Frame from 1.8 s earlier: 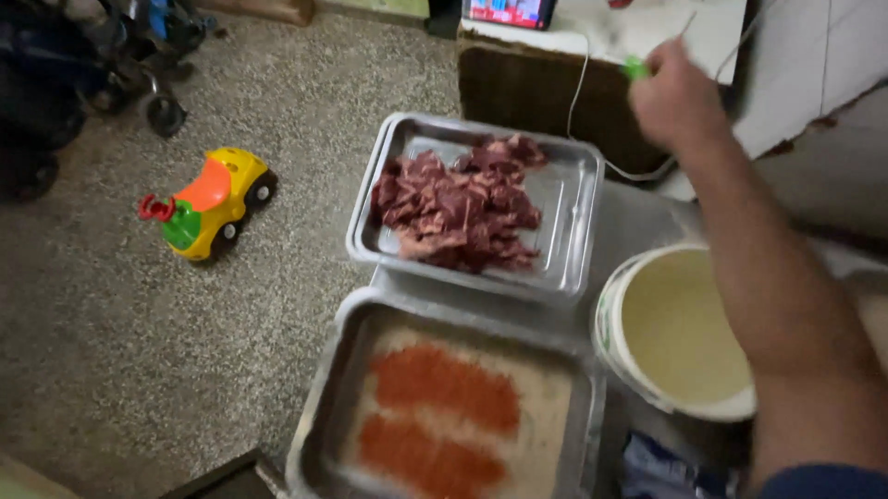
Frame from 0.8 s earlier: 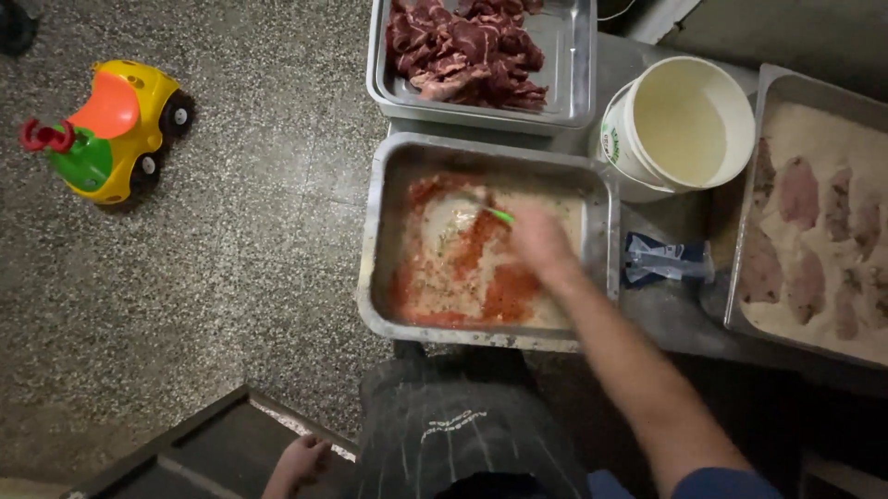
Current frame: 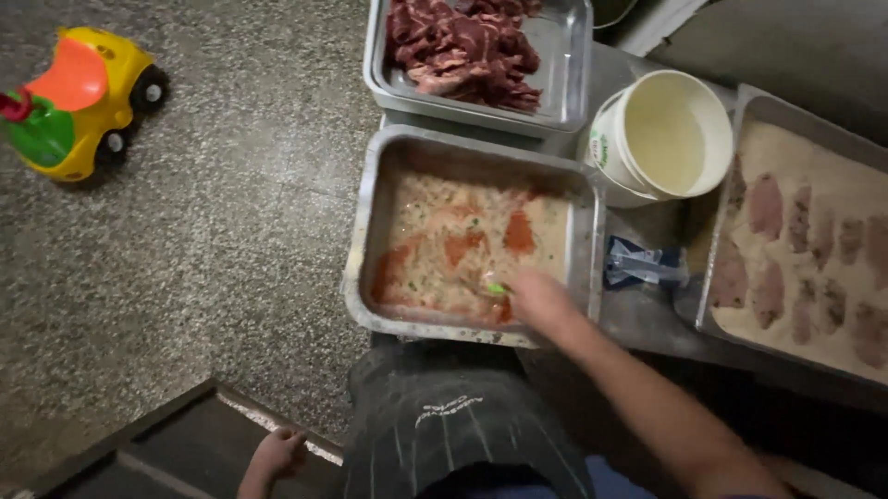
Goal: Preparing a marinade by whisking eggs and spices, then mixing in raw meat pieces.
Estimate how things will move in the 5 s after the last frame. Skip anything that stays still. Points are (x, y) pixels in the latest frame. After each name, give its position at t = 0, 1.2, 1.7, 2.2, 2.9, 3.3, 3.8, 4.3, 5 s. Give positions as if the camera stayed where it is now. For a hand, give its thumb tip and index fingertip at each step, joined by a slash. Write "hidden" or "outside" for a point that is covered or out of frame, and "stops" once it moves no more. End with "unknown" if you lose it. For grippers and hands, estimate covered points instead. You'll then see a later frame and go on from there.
fork with green handle: (490, 287) (556, 269) (502, 254) (478, 242) (474, 206) (491, 168) (458, 170) (578, 187) hidden
left hand: (312, 424)/(302, 439) (315, 444)/(314, 426) (311, 431)/(311, 450) (300, 439)/(299, 454) (300, 431)/(299, 449) (315, 429)/(317, 440) (309, 427)/(307, 441) (334, 447)/(328, 463) (316, 434)/(310, 440)
right hand: (508, 301)/(511, 305) (581, 285)/(577, 277) (521, 268)/(521, 276) (495, 252)/(491, 266) (506, 205)/(502, 222) (502, 168)/(513, 188) (467, 175)/(484, 192) (601, 201)/(596, 197) (577, 349)/(586, 348)

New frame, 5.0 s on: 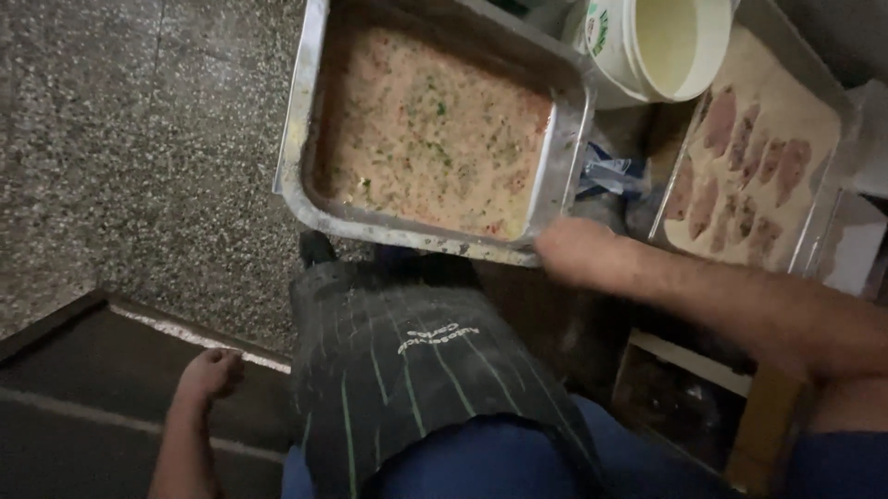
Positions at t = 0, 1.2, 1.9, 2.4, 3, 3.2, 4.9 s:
fork with green handle: hidden (385, 172) (641, 127) (626, 149) (687, 52) (698, 49) outside
left hand: (248, 351)/(241, 356) (224, 364)/(226, 370) (245, 349)/(246, 360) (250, 315)/(248, 321) (273, 329)/(275, 341) (272, 327)/(271, 341) unknown
right hand: (549, 261)/(556, 259) (434, 178)/(420, 200) (665, 149)/(652, 134) (641, 177)/(628, 183) (700, 79)/(699, 66) (714, 75)/(709, 64) outside

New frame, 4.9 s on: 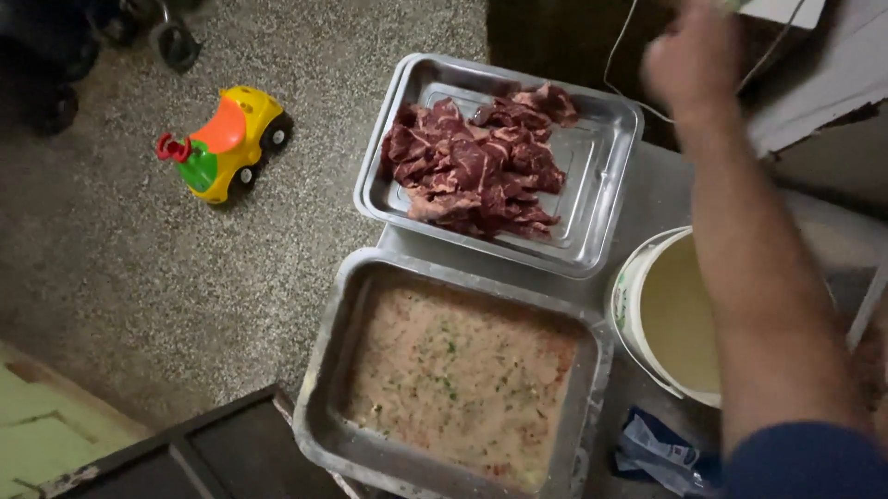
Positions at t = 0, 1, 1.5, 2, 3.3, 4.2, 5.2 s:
long dark red meat slice: hidden (457, 411) (473, 429) (408, 465) stops
short red meat slice: hidden (387, 238) (436, 409) (436, 415) (469, 359) stops
marbled raw meat slice: hidden hidden hidden hidden hidden (504, 334) (436, 349)
right hand: (659, 52)/(665, 21) (515, 399)/(525, 381) (506, 392)/(521, 372) (440, 416)/(450, 414) (462, 166)/(472, 153) (518, 324)/(531, 305) (456, 355)/(452, 351)

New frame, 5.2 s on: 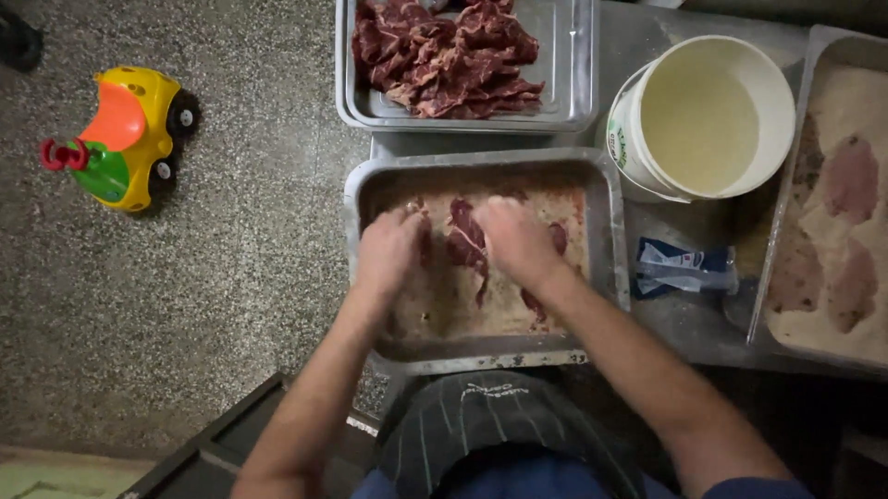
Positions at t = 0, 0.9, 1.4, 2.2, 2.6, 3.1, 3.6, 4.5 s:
handful of raw meat slices: (476, 76) (476, 76) (468, 75) (472, 63) (461, 109) (475, 286) (459, 278) (463, 277)
left hand: (421, 231)/(422, 220) (439, 241)/(442, 234) (453, 82)/(444, 76) (459, 70)/(449, 48) (436, 129)/(435, 111) (435, 288)/(431, 279) (419, 270)/(420, 273) (444, 298)/(442, 296)
right hand: (488, 235)/(483, 234) (471, 267)/(466, 233) (486, 92)/(482, 68) (473, 74)/(481, 48) (479, 147)/(486, 116) (507, 293)/(502, 272) (488, 310)/(478, 287) (536, 333)/(533, 327)

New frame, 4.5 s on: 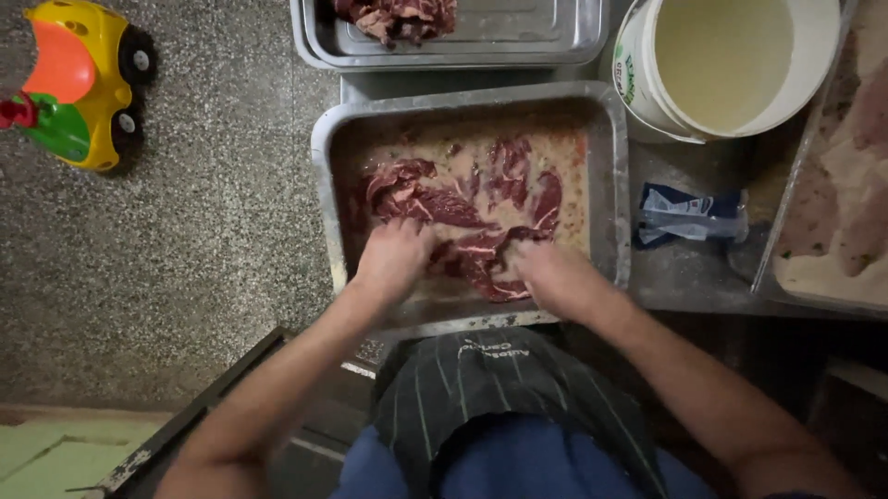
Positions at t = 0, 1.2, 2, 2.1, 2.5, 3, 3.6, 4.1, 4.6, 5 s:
handful of raw meat slices: (451, 229) (445, 236) (419, 228) (424, 243) (429, 247) (437, 248) (421, 238) (429, 239) (430, 248) (430, 248)
handful of fatty raw meat slices: (398, 17) (398, 17) (398, 17) (398, 17) (398, 17) (398, 17) (398, 17) (398, 17) outside outside
left hand: (430, 253)/(428, 251) (430, 266)/(436, 259) (414, 272)/(419, 266) (404, 268)/(405, 263) (392, 199)/(388, 191) (430, 244)/(423, 232) (394, 191)/(390, 182) (405, 194)/(403, 178) (370, 12)/outside outside
right hand: (530, 283)/(526, 277) (541, 249)/(540, 247) (447, 265)/(447, 246) (469, 296)/(458, 271) (458, 252)/(454, 231) (453, 236)/(443, 219) (440, 246)/(438, 244) (439, 220)/(436, 205) (396, 38)/outside outside

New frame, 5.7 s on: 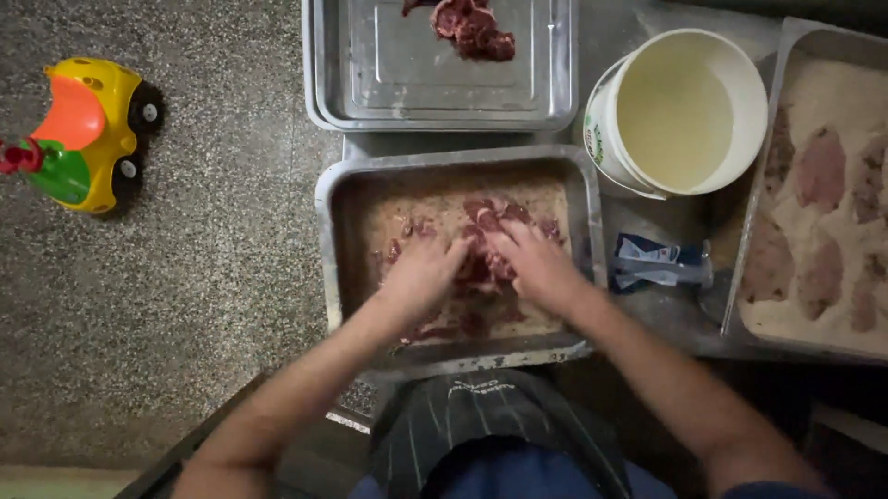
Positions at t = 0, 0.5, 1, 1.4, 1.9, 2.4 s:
handful of fatty raw meat slices: (483, 249) (467, 252) (470, 230) (457, 235) (456, 224) (453, 250)
left hand: (451, 276)/(455, 259) (394, 234)/(378, 230) (446, 267)/(459, 236) (421, 288)/(425, 290) (430, 223)/(426, 219) (422, 279)/(423, 265)
right hand: (514, 281)/(494, 240) (523, 298)/(519, 250) (533, 282)/(534, 266) (519, 302)/(512, 289) (494, 250)/(494, 239) (510, 307)/(507, 296)

